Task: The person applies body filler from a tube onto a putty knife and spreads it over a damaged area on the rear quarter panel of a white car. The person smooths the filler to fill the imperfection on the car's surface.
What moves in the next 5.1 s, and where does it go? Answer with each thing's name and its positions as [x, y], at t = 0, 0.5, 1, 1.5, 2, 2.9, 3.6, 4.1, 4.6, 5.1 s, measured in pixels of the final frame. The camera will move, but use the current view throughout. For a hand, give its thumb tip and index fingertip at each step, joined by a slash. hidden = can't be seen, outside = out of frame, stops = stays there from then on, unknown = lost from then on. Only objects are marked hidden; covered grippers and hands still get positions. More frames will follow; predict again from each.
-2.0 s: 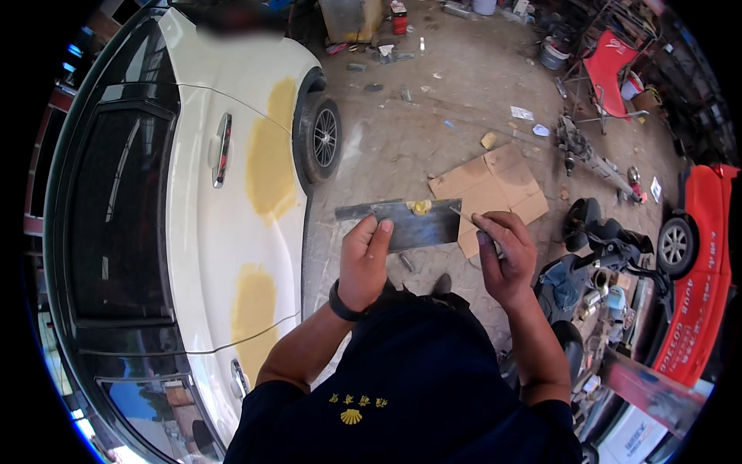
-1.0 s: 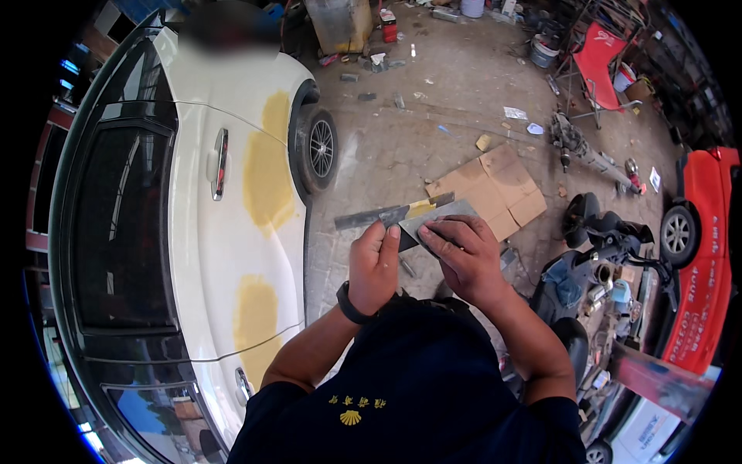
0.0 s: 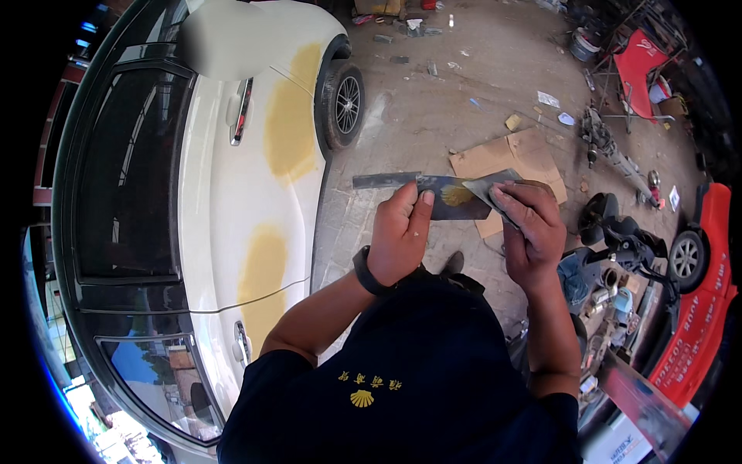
dark rectangular putty knife: [450, 197] [452, 193] [468, 219] [451, 185] [454, 183] [456, 181] [463, 184] [461, 180] [473, 213] [463, 226]
wide gray filler spreader: [496, 193] [513, 197] [522, 206] [495, 190] [500, 192] [495, 189] [508, 182] [540, 202] [529, 190] [506, 205]
left hand: [431, 194]/[422, 210] [425, 192]/[425, 204] [438, 199]/[448, 202] [427, 184]/[424, 203] [432, 186]/[423, 207] [439, 189]/[429, 209] [443, 184]/[440, 198] [429, 182]/[439, 181] [450, 209]/[455, 207] [440, 192]/[444, 198]
right hand: [504, 216]/[492, 192] [527, 190]/[519, 181] [525, 208]/[518, 195] [487, 215]/[481, 191] [495, 216]/[489, 192] [492, 213]/[486, 189] [509, 210]/[505, 187] [551, 197]/[546, 183] [530, 191]/[524, 182] [518, 186]/[504, 193]

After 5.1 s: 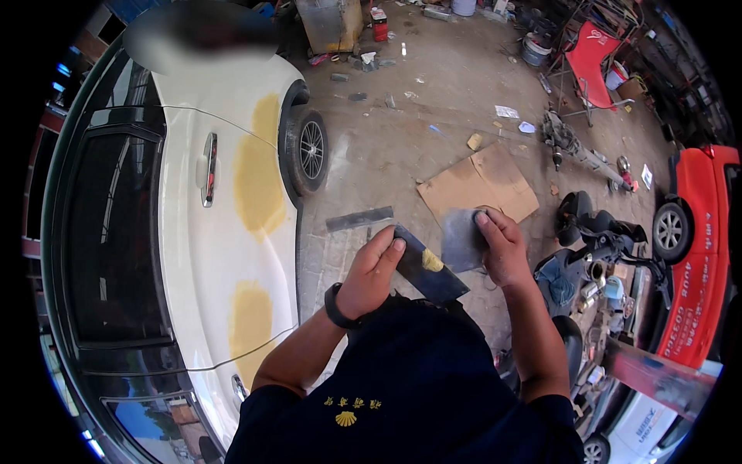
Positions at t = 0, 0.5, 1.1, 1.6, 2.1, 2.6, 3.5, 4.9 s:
dark rectangular putty knife: [427, 267] [405, 238] [403, 215] [402, 217] [393, 227] [370, 223] [363, 148] [348, 52]
wide gray filler spreader: [465, 239] [450, 245] [447, 215] [438, 218] [432, 212] [398, 208] [388, 147] [347, 43]
left hand: [399, 239]/[405, 243] [377, 218]/[388, 226] [381, 222]/[391, 227] [380, 225]/[377, 246] [376, 229]/[375, 247] [351, 229]/[351, 247] [360, 157]/[365, 162] [236, 195]/[227, 199]
right hand: [474, 219]/[462, 227] [467, 237]/[456, 230] [440, 243]/[427, 222] [432, 242]/[420, 224] [428, 240]/[415, 222] [401, 235]/[384, 218] [391, 135]/[385, 135] [343, 31]/[338, 37]

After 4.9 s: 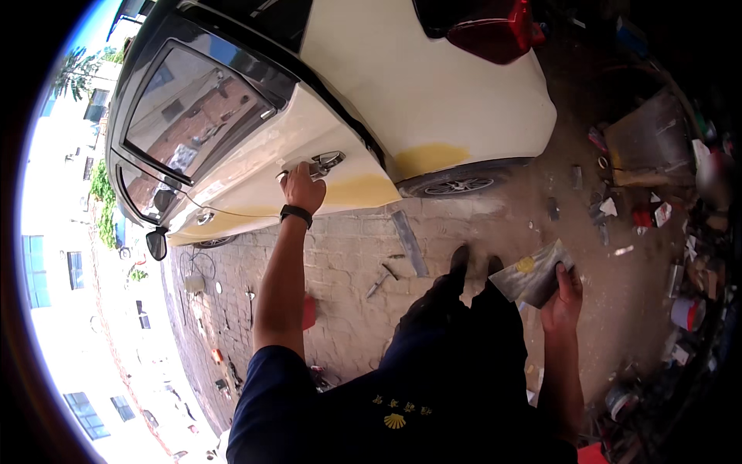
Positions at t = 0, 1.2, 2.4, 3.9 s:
dark rectangular putty knife: [522, 278] [466, 221] [437, 188] [432, 172]
wide gray filler spreader: [541, 274] [481, 218] [458, 210] [438, 212]
white car rear door: [269, 148] [202, 262] hidden hidden
left hand: [315, 181]/[311, 170] [301, 286]/[289, 271] [410, 183]/[420, 189] [419, 150]/[413, 160]
right hand: [562, 265]/[560, 250] [498, 209]/[496, 202] [476, 216]/[480, 209] [420, 219]/[436, 200]

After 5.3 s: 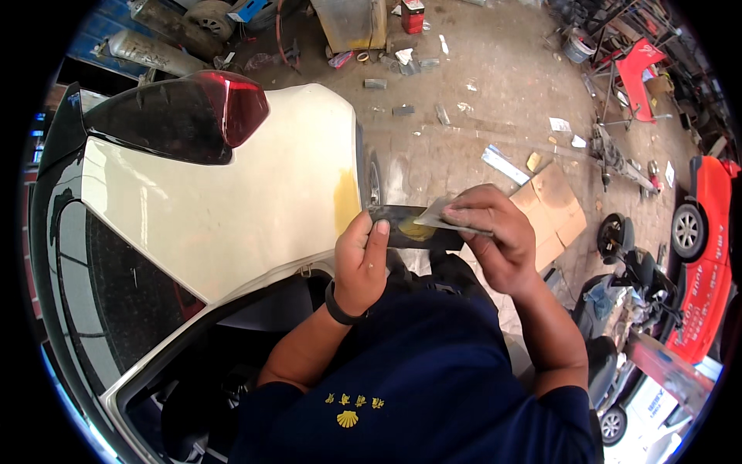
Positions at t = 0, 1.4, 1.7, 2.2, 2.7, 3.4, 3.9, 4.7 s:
dark rectangular putty knife: [415, 227] [388, 230] [344, 221] [377, 283] [396, 296] [395, 295] stops
wide gray filler spreader: [450, 217] [433, 226] [400, 251] [369, 242] [360, 248] [363, 245] [368, 240] [364, 226]
left hand: [381, 222]/[393, 228] [364, 242]/[373, 248] [316, 240]/[327, 250] [347, 289]/[352, 276] [368, 300]/[380, 291] [367, 298]/[379, 292] [371, 294]/[379, 290] [363, 294]/[377, 286]
right hand: [462, 235]/[446, 215] [436, 248]/[424, 229] [415, 266]/[402, 252] [372, 243]/[367, 237] [357, 253]/[355, 243] [361, 249]/[358, 241] [369, 243]/[365, 236] [363, 228]/[361, 221]

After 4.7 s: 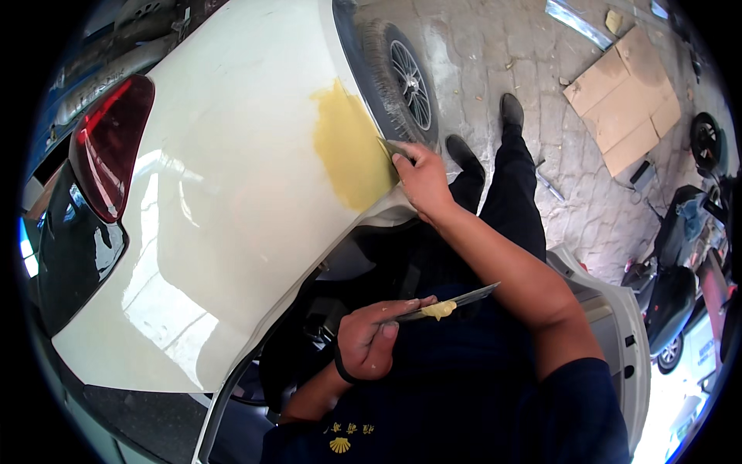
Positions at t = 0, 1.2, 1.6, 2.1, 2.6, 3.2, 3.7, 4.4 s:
dark rectangular putty knife: [444, 304] [366, 226] [286, 241] [397, 288] [401, 283] [406, 280] [402, 283] [410, 288]
wide gray filler spreader: [395, 152] [401, 216] [412, 198] [390, 132] [387, 145] [356, 151] [361, 113] [356, 123]
left hand: [393, 321]/[416, 301] [340, 262]/[350, 270] [257, 300]/[262, 276] [349, 323]/[365, 289] [347, 318]/[366, 285] [351, 314]/[370, 279] [346, 320]/[365, 283] [349, 322]/[370, 288]
right hand: [394, 157]/[389, 144] [418, 236]/[387, 216] [417, 202]/[404, 183] [389, 136]/[384, 128] [390, 151]/[385, 136] [359, 157]/[354, 142] [359, 123]/[359, 108] [363, 131]/[355, 114]

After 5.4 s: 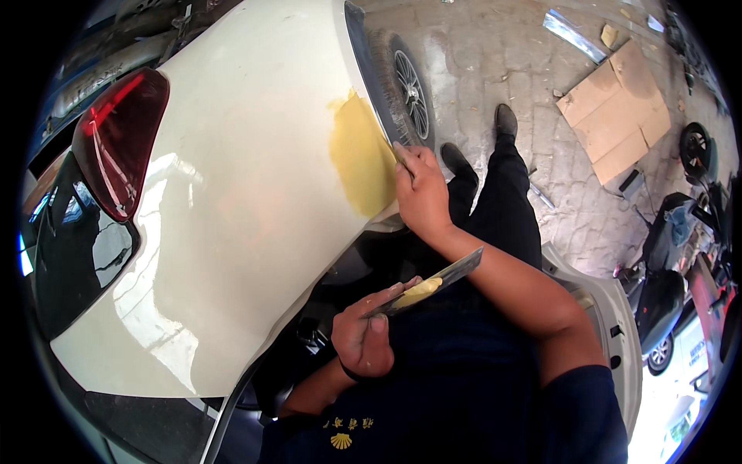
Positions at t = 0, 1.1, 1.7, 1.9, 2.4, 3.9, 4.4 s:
dark rectangular putty knife: [424, 287] [308, 266] [388, 281] [397, 286] [407, 287] [381, 243] [311, 262]
wide gray filler spreader: [402, 159] [411, 179] [383, 151] [372, 181] [403, 162] [472, 210] [427, 188]
left hand: [381, 321]/[390, 290] [294, 321]/[281, 305] [353, 327]/[352, 288] [364, 334]/[364, 293] [374, 337]/[374, 293] [358, 273]/[367, 266] [289, 316]/[289, 292]
right hand: [399, 168]/[395, 149] [412, 185]/[405, 169] [387, 167]/[384, 146] [380, 190]/[375, 169] [401, 169]/[400, 145] [465, 218]/[457, 192] [431, 194]/[421, 182]

